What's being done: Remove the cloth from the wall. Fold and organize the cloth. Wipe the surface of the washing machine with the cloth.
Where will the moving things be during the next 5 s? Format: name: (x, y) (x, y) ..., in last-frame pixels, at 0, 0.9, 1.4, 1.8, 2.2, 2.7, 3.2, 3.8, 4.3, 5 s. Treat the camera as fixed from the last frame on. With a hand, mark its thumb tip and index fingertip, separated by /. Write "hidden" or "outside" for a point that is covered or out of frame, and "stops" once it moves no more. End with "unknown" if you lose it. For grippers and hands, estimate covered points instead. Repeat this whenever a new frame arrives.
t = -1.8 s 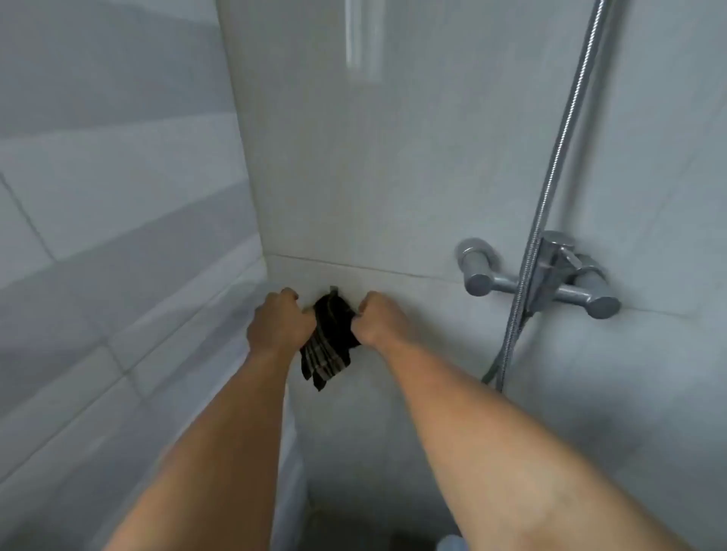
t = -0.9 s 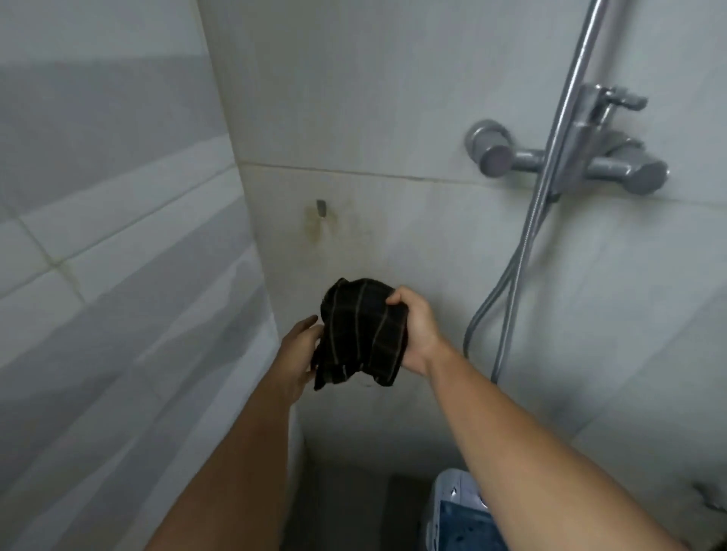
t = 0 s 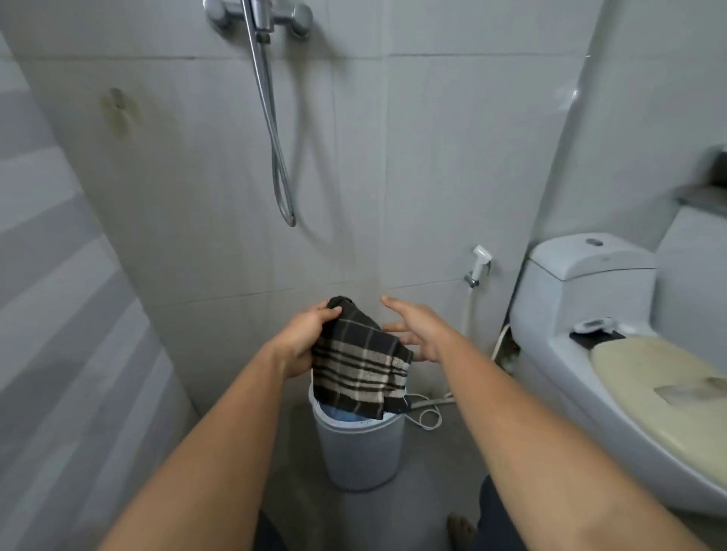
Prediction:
dark plaid cloth: (358, 360) (364, 365) (354, 374) (365, 364) (364, 378) (351, 368) (340, 386) (320, 324) (308, 361) (314, 339)
left hand: (342, 312)/(355, 309) (347, 347)/(349, 332) (334, 355)/(336, 339) (341, 332)/(337, 342) (360, 390)/(342, 346) (336, 375)/(330, 371) (324, 390)/(324, 375) (301, 401)/(293, 405) (309, 397)/(312, 391) (310, 395)/(312, 387)
right hand: (377, 298)/(382, 312) (376, 345)/(371, 332) (373, 354)/(374, 351) (374, 336)/(365, 351) (366, 360)/(359, 359) (351, 370)/(350, 365) (338, 352)/(337, 380) (326, 332)/(331, 310) (317, 363)/(315, 350) (317, 339)/(320, 331)

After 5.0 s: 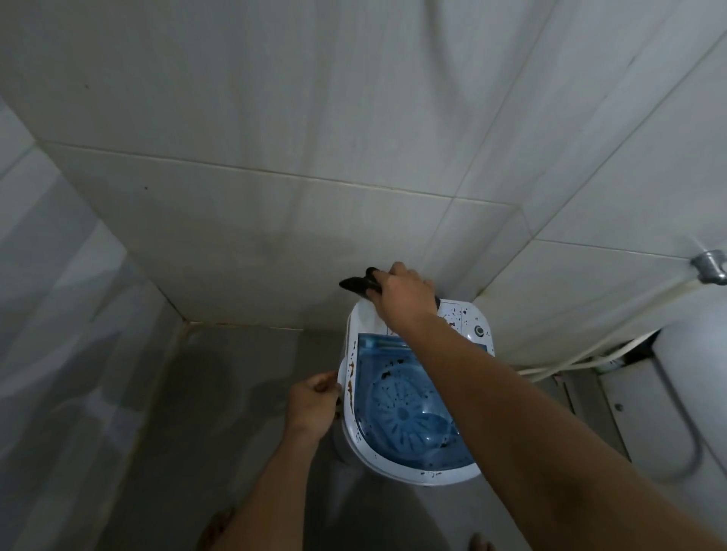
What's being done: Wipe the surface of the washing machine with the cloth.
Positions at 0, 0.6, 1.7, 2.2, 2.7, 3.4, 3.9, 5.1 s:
dark plaid cloth: (365, 284) (376, 286) (361, 294) (334, 328) (357, 310) (431, 291) (444, 308) (448, 327)
right hand: (370, 287)/(377, 271) (384, 295)/(390, 277) (373, 314)/(372, 288) (351, 331)/(338, 309) (373, 324)/(367, 296) (444, 299)/(443, 287) (461, 329)/(458, 302) (455, 350)/(458, 324)

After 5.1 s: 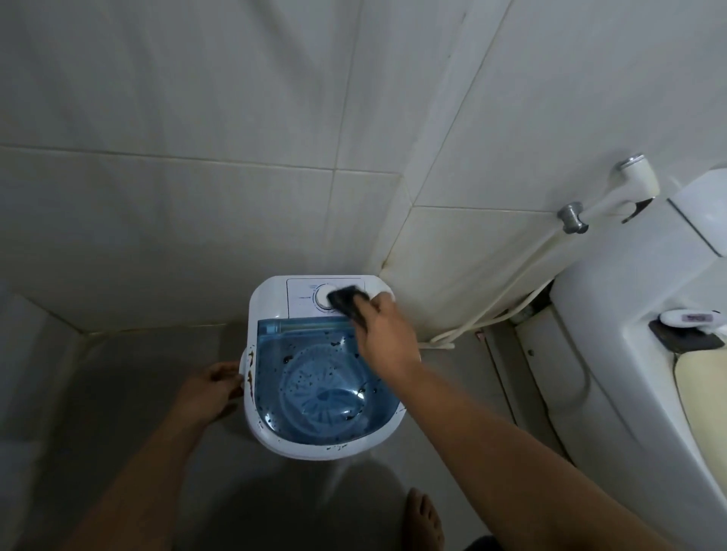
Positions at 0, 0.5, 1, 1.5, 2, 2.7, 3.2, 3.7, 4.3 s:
dark plaid cloth: (349, 302) (341, 316) (375, 268) (418, 352) (346, 319) (378, 279) (391, 291) (414, 403) (399, 414)
right hand: (357, 323)/(359, 297) (345, 334)/(349, 308) (378, 276)/(378, 270) (415, 357)/(412, 339) (357, 332)/(352, 307) (384, 286)/(388, 270) (394, 292)/(391, 284) (413, 412)/(418, 387) (394, 434)/(403, 409)

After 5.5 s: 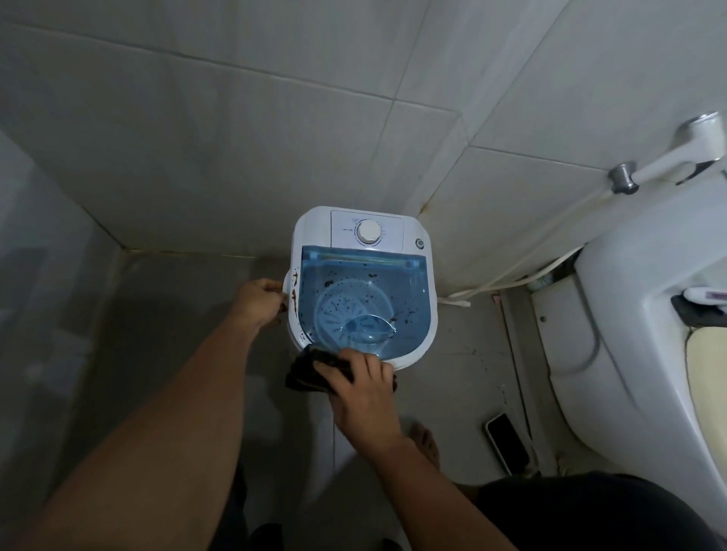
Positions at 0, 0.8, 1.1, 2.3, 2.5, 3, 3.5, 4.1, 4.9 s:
dark plaid cloth: (315, 370) (333, 373) (289, 352) (288, 259) (300, 198) (274, 283) (285, 326) (317, 324) (308, 208)
left hand: (286, 300)/(289, 288) (284, 300)/(289, 292) (267, 271)/(287, 291) (229, 249)/(276, 291) (231, 248)/(277, 291) (230, 247)/(279, 291) (234, 246)/(283, 295) (244, 246)/(284, 293) (285, 294)/(286, 292)
right hand: (329, 394)/(316, 364) (349, 398)/(335, 367) (310, 366)/(284, 342) (312, 263)/(294, 245) (315, 212)/(310, 188) (297, 294)/(279, 271) (308, 332)/(286, 314) (340, 327)/(319, 308) (320, 227)/(316, 202)

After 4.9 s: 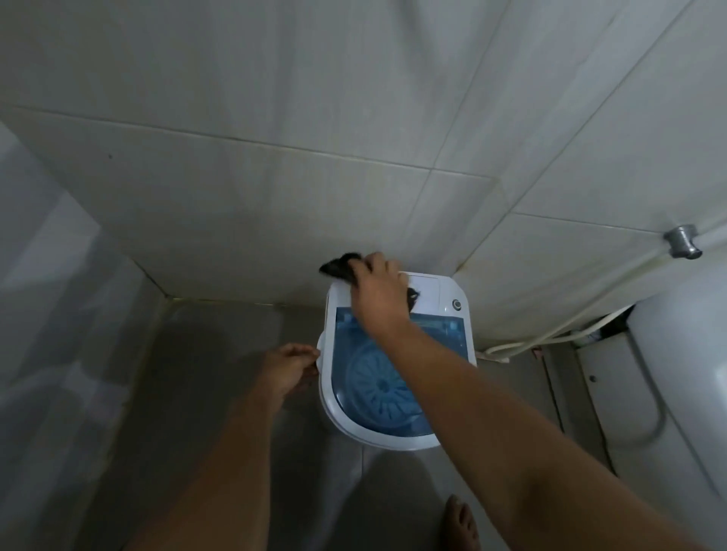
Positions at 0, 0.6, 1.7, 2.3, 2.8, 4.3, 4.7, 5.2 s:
dark plaid cloth: (344, 269) (334, 294) (344, 265) (332, 286) (388, 338) (404, 402) (357, 433) (390, 405)
left hand: (318, 357)/(319, 354) (319, 354)/(317, 353) (286, 343)/(316, 355) (254, 325)/(295, 351) (309, 352)/(314, 357) (321, 354)/(322, 353) stops
right hand: (356, 289)/(352, 264) (358, 314)/(352, 288) (357, 280)/(354, 257) (348, 305)/(341, 280) (404, 356)/(394, 330) (424, 429)/(418, 396) (370, 464)/(365, 426) (400, 435)/(399, 402)

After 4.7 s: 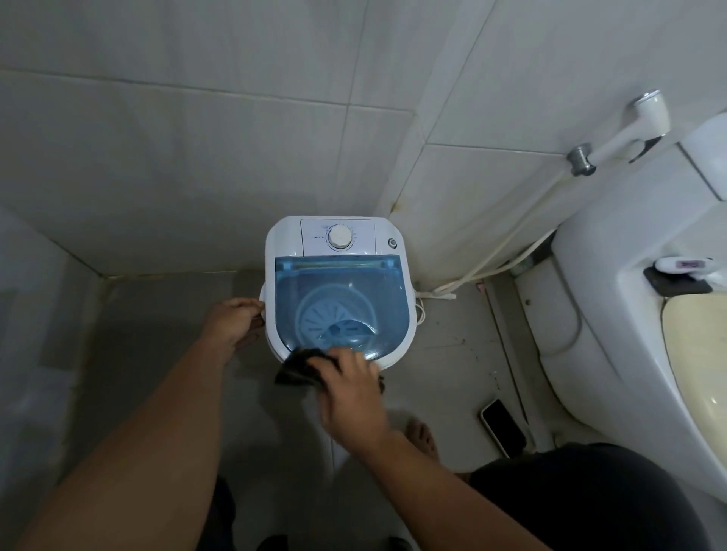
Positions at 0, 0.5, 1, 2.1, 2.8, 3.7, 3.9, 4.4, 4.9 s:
dark plaid cloth: (304, 368) (334, 340) (359, 338) (243, 399) (272, 338) (274, 224) (231, 295) (250, 294) (291, 229)
left hand: (264, 307)/(266, 304) (264, 305)/(265, 303) (264, 305)/(265, 303) (265, 307)/(266, 306) (264, 304)/(268, 311) (241, 308)/(261, 308) (237, 305)/(258, 308) (213, 292)/(246, 306) (207, 273)/(248, 298)
right hand: (319, 393)/(311, 361) (346, 364)/(342, 336) (368, 362)/(367, 331) (261, 406)/(237, 383) (291, 355)/(279, 323) (287, 244)/(281, 218) (256, 304)/(235, 279) (270, 310)/(256, 283) (304, 242)/(299, 219)

